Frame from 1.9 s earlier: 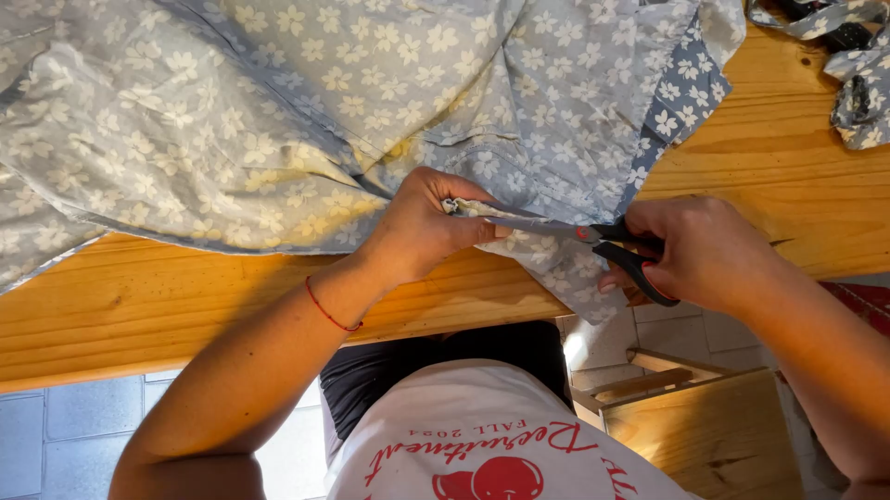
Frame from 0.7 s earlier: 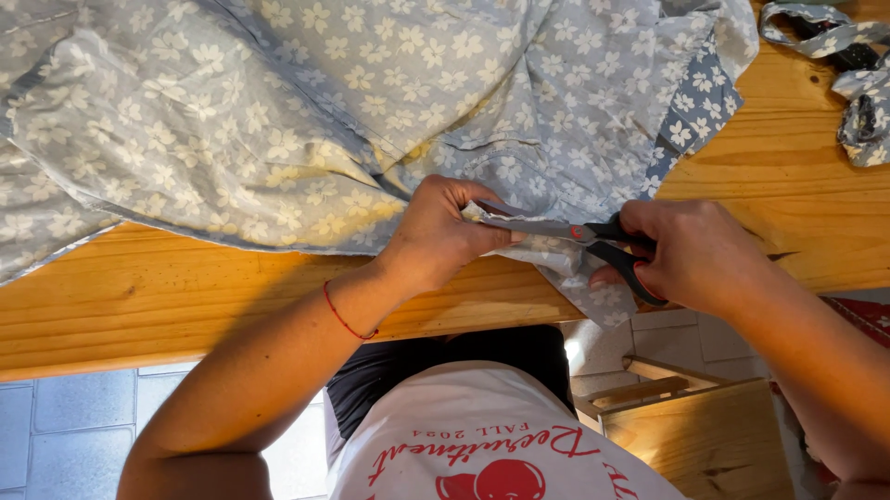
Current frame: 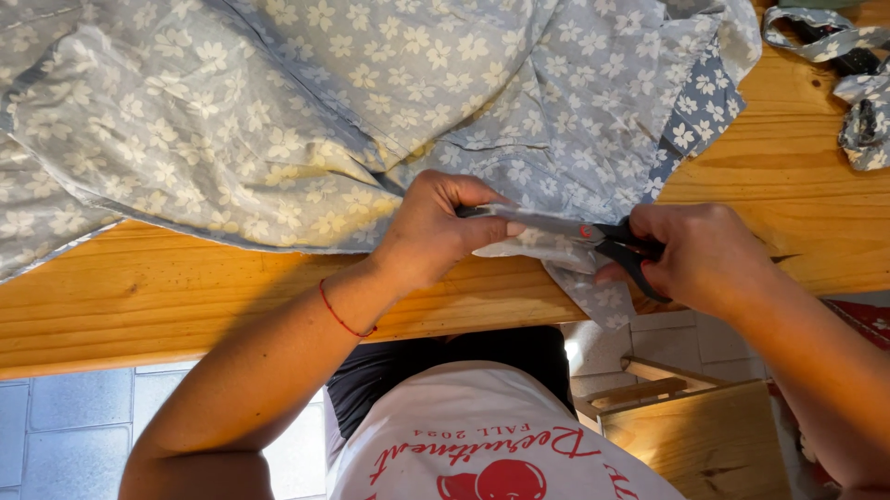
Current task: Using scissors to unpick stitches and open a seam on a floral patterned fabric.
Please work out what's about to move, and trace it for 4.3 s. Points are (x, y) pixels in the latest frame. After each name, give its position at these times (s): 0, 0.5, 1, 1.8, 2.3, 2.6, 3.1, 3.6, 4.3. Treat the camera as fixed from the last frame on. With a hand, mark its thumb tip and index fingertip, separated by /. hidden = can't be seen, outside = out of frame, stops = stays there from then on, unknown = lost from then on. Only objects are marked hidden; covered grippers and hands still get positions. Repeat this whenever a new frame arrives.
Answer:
black-handled scissors: (592, 233) (583, 228) (608, 231) (595, 253) (571, 248) (570, 244) (560, 244) (559, 245) (589, 243)
grey-blue floral fabric: (414, 122) (414, 123) (407, 117) (406, 110) (407, 115) (405, 113) (407, 116) (405, 116) (393, 114)
left hand: (521, 229)/(516, 222) (520, 237)/(518, 222) (454, 222)/(467, 216) (489, 234)/(489, 225) (489, 245)/(496, 231) (491, 245)/(491, 235) (492, 250)/(494, 237) (490, 250)/(492, 235) (389, 231)/(395, 228)
right hand: (605, 274)/(646, 253) (594, 284)/(639, 252) (623, 272)/(672, 258) (605, 296)/(656, 276) (588, 305)/(641, 267) (587, 293)/(633, 265) (575, 298)/(626, 262) (573, 299)/(624, 263) (598, 291)/(644, 266)

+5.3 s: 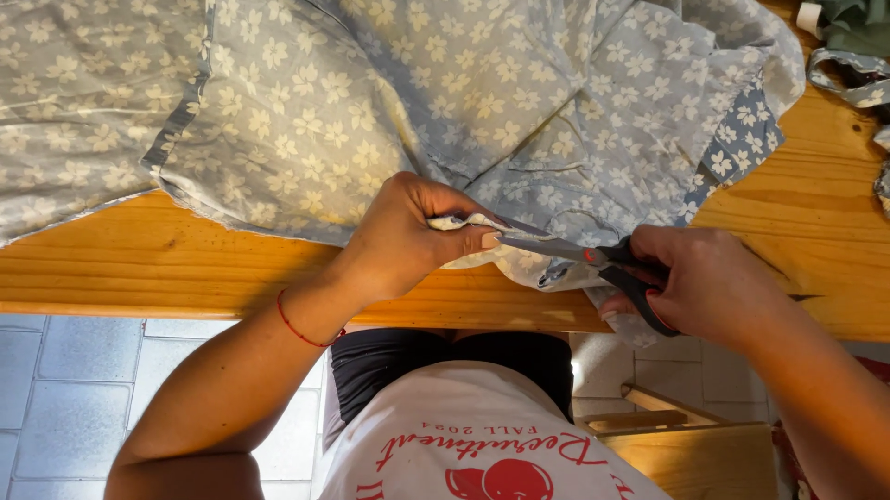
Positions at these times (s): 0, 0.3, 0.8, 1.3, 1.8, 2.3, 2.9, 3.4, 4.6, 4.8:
black-handled scissors: (595, 257) (588, 252) (576, 248) (575, 249) (579, 250) (578, 243) (576, 237) (600, 238) (572, 246) (567, 243)
grey-blue floral fabric: (462, 122) (462, 123) (461, 121) (458, 120) (452, 120) (448, 118) (445, 114) (438, 110) (477, 123) (478, 123)
left hand: (499, 237)/(501, 229) (502, 238)/(499, 230) (507, 247)/(507, 237) (496, 247)/(494, 245) (492, 244)/(491, 237) (487, 236)/(480, 235) (464, 222)/(473, 202) (363, 205)/(402, 200) (503, 234)/(497, 234) (507, 237)/(498, 236)
right hand: (607, 307)/(652, 282) (596, 301)/(646, 276) (586, 301)/(636, 270) (585, 297)/(633, 274) (586, 298)/(635, 274) (588, 290)/(635, 266) (584, 295)/(631, 268) (601, 298)/(652, 272) (582, 308)/(635, 273) (579, 307)/(626, 267)

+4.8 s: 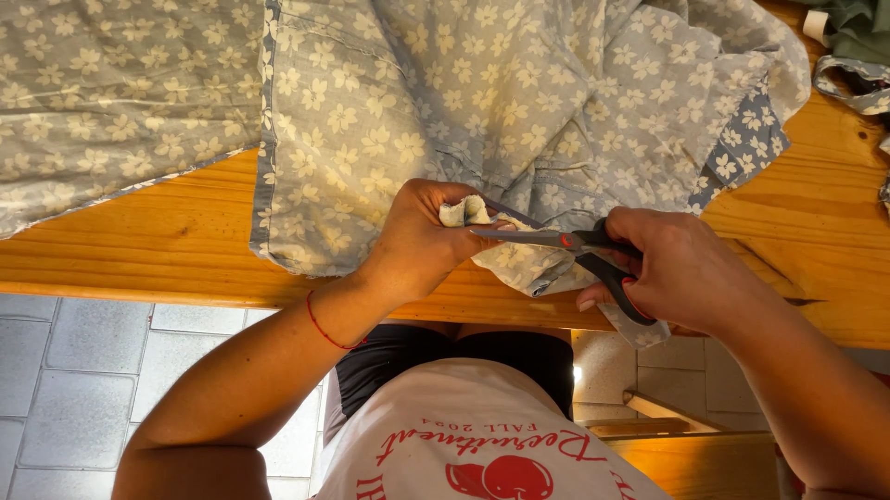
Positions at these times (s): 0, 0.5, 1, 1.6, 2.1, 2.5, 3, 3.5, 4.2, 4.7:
black-handled scissors: (572, 242) (571, 242) (572, 242) (575, 244) (577, 241) (599, 241) (593, 243) (583, 244) (577, 241) (568, 240)
left hand: (512, 232)/(503, 231) (499, 233)/(503, 228) (500, 233)/(502, 219) (495, 236)/(493, 226) (483, 232)/(482, 216) (355, 210)/(374, 205) (461, 214)/(459, 204) (497, 232)/(485, 225) (489, 225)/(480, 228) (498, 231)/(495, 226)
right hand: (582, 305)/(629, 265) (578, 302)/(631, 266) (577, 299)/(632, 269) (582, 302)/(636, 269) (587, 295)/(632, 272) (605, 293)/(641, 270) (602, 293)/(645, 274) (591, 296)/(635, 272) (585, 294)/(634, 270) (576, 294)/(629, 270)

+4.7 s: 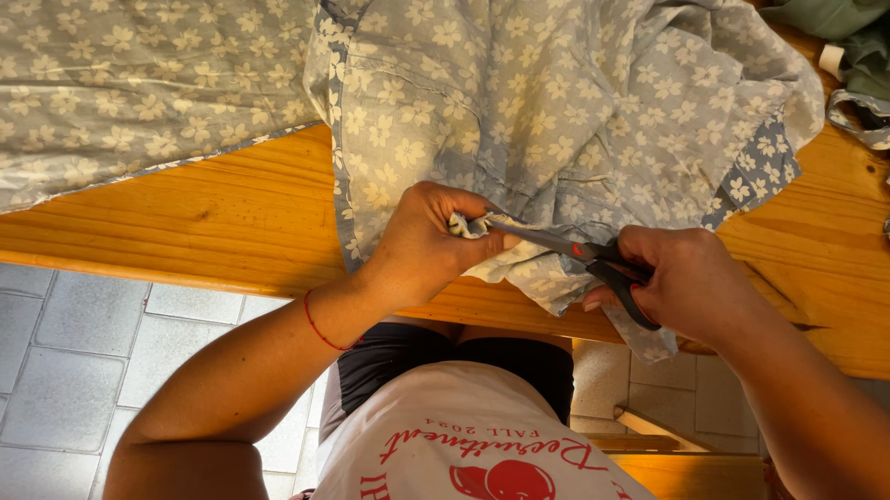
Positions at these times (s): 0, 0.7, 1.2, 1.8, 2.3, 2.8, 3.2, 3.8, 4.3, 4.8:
black-handled scissors: (583, 251) (583, 256) (576, 251) (577, 248) (576, 252) (569, 250) (594, 248) (602, 252) (591, 253) (577, 251)
left hand: (521, 237)/(518, 232) (502, 248)/(507, 231) (516, 253)/(516, 236) (516, 251)/(517, 229) (514, 252)/(510, 242) (523, 257)/(516, 252) (448, 227)/(476, 216) (455, 267)/(456, 192) (498, 237)/(501, 218) (518, 248)/(515, 234)
right hand: (588, 304)/(641, 285) (595, 301)/(638, 289) (578, 315)/(624, 274) (582, 309)/(628, 275) (583, 306)/(632, 282) (572, 311)/(619, 274) (600, 299)/(647, 281) (606, 304)/(653, 282) (597, 304)/(641, 284) (581, 315)/(632, 279)

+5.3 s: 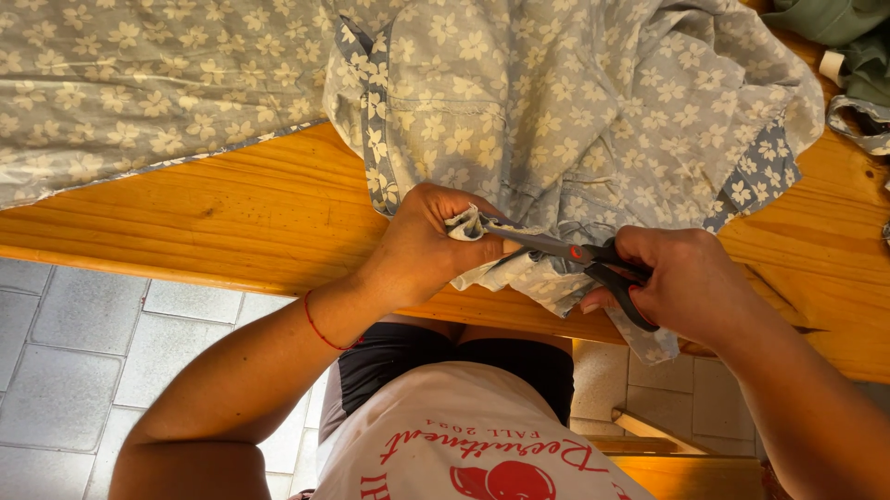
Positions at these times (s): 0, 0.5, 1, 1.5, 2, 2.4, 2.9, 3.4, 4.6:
left hand: (519, 243)/(517, 235) (510, 245)/(508, 231) (514, 240)/(511, 239) (513, 240)/(511, 239) (521, 246)/(518, 240) (509, 239)/(503, 234) (521, 244)/(509, 248) (470, 208)/(469, 213) (513, 247)/(506, 238)
right hand: (587, 304)/(634, 282) (582, 317)/(632, 279) (578, 320)/(627, 279) (584, 319)/(638, 279) (581, 315)/(629, 279) (587, 301)/(633, 282) (576, 304)/(628, 279) (588, 300)/(637, 286) (573, 318)/(624, 276)

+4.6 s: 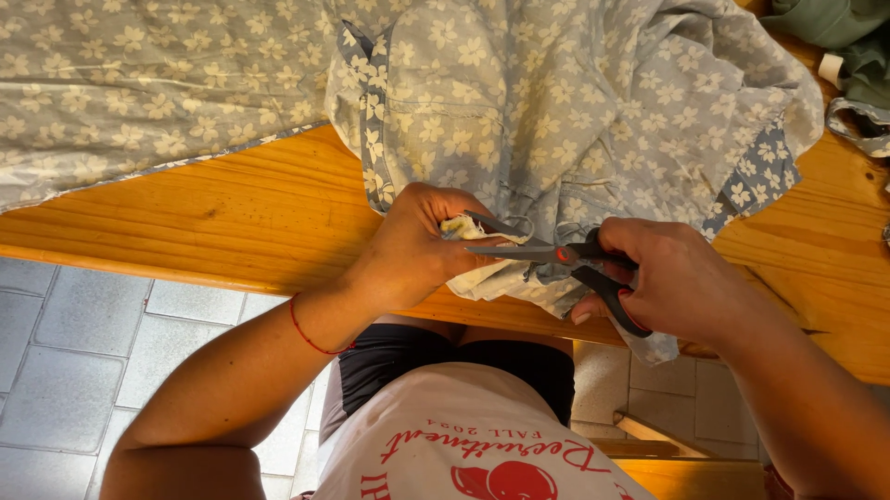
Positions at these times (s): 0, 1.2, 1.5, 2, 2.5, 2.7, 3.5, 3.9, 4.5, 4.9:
left hand: (512, 249)/(506, 239) (463, 229)/(444, 217) (466, 199)/(469, 209) (496, 230)/(492, 223) (499, 231)/(494, 232) (492, 236)/(496, 229) (497, 246)/(498, 238) (477, 245)/(484, 227) (489, 249)/(489, 227) (491, 245)/(486, 234)
right hand: (573, 319)/(624, 277) (588, 308)/(635, 291) (585, 308)/(628, 288) (582, 306)/(629, 287) (571, 309)/(620, 277) (578, 299)/(619, 279) (568, 304)/(616, 275) (569, 306)/(610, 271) (562, 307)/(601, 268) (564, 311)/(608, 278)

